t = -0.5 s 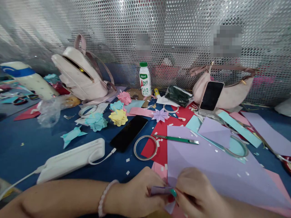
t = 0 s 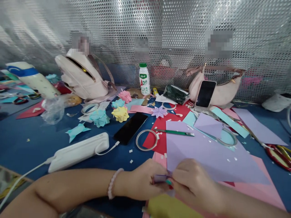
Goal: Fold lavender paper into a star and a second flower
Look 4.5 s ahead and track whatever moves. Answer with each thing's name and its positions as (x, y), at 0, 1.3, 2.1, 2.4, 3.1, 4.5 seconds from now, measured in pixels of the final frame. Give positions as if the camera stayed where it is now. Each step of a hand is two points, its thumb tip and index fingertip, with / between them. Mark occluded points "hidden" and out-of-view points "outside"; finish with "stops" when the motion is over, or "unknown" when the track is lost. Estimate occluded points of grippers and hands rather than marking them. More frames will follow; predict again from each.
small folded lavender paper: (164, 180) (168, 160) (175, 162) (178, 159) (178, 158) (179, 162)
left hand: (170, 186)/(163, 194) (165, 159)/(156, 169) (172, 155)/(161, 165) (172, 163)/(163, 165) (167, 159)/(167, 154) (167, 165)/(170, 166)
right hand: (171, 175)/(181, 192) (175, 158)/(168, 163) (184, 155)/(173, 148) (185, 155)/(178, 145) (190, 150)/(180, 148) (192, 161)/(185, 160)

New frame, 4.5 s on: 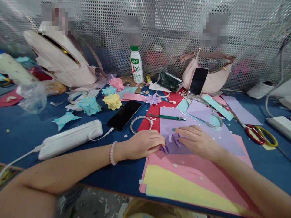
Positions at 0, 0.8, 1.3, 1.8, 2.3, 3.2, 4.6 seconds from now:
small folded lavender paper: (171, 143) (171, 140) (170, 139) (169, 138) (169, 137) (166, 132) (166, 137)
left hand: (160, 146)/(164, 147) (159, 147)/(164, 146) (160, 146)/(165, 146) (160, 145)/(164, 146) (160, 146)/(165, 145) (162, 142)/(165, 127) (161, 137)/(164, 145)
right hand: (183, 141)/(177, 141) (178, 148)/(176, 148) (178, 137)/(180, 142) (174, 133)/(173, 134) (172, 130)/(170, 131) (178, 139)/(173, 142) (168, 138)/(168, 133)

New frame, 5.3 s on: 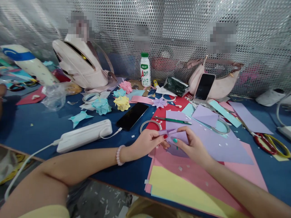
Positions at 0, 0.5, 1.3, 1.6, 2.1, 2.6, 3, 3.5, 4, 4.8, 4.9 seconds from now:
small folded lavender paper: (174, 137) (174, 140) (177, 135) (178, 136) (153, 101) (169, 130) (173, 141) (174, 138) (172, 141) (174, 137) (173, 138)
left hand: (166, 137)/(168, 148) (167, 141)/(163, 150) (169, 139)/(166, 149) (171, 139)/(163, 150) (152, 107)/(148, 119) (162, 127)/(158, 145) (166, 145)/(170, 133) (162, 136)/(163, 140) (163, 138)/(159, 145) (164, 137)/(162, 143) (164, 137)/(162, 144)
right hand: (175, 139)/(176, 134) (172, 146)/(172, 137) (170, 139)/(173, 139) (171, 139)/(181, 149) (193, 122)/(199, 133) (184, 139)/(177, 139) (178, 141)/(181, 141) (179, 139)/(177, 130) (179, 140)/(172, 138) (177, 140)/(174, 133) (178, 141)/(175, 133)

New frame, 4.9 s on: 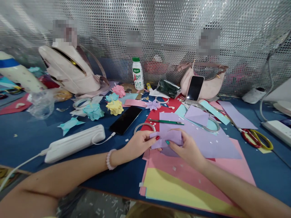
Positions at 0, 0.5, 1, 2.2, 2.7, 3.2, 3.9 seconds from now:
small folded lavender paper: (166, 139) (166, 142) (162, 145) (163, 147) (164, 146) (164, 148) (165, 153)
left hand: (157, 138)/(156, 146) (157, 139)/(156, 146) (158, 140)/(147, 149) (160, 140)/(158, 147) (159, 142)/(160, 148) (161, 143)/(158, 151) (159, 148)/(148, 154)
right hand: (170, 142)/(167, 134) (169, 146)/(165, 135) (173, 142)/(165, 139) (169, 157)/(160, 150) (169, 143)/(163, 140) (170, 145)/(162, 142) (167, 147)/(165, 152)

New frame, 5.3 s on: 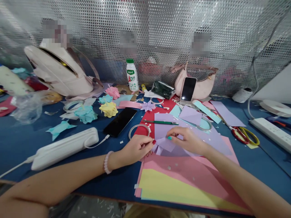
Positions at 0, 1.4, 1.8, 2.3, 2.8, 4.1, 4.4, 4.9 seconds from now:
small folded lavender paper: (163, 145) (164, 140) (164, 139) (161, 141) (165, 141) (175, 147) (176, 147) (174, 148)
left hand: (152, 143)/(146, 152) (157, 151)/(155, 154) (156, 149)/(160, 143) (154, 147)/(154, 154) (155, 143)/(155, 133) (168, 149)/(170, 145) (169, 153)/(169, 148) (168, 152)/(168, 149)
right hand: (169, 138)/(167, 140) (165, 145)/(162, 123) (167, 144)/(167, 118) (165, 143)/(164, 120) (170, 142)/(162, 123) (182, 143)/(178, 143) (178, 141)/(181, 142) (180, 148)/(176, 142)

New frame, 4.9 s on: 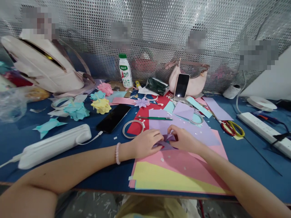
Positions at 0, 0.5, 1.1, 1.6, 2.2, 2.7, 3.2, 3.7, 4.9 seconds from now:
small folded lavender paper: (167, 141) (168, 141) (168, 143) (164, 142) (162, 142) (164, 143) (165, 144) (160, 144) (162, 143)
left hand: (162, 146)/(162, 142) (161, 146)/(167, 142) (161, 146)/(166, 145) (160, 146)/(164, 144) (151, 145)/(150, 144) (156, 149)/(160, 148) (160, 151)/(163, 154) (153, 143)/(157, 143) (158, 142)/(158, 144)
right hand: (173, 141)/(169, 136) (170, 136)/(173, 132) (171, 138)/(168, 139) (167, 151)/(161, 141) (170, 150)/(162, 138) (171, 145)/(166, 145) (167, 142)/(167, 145) (166, 145)/(167, 145) (167, 148)/(168, 146)

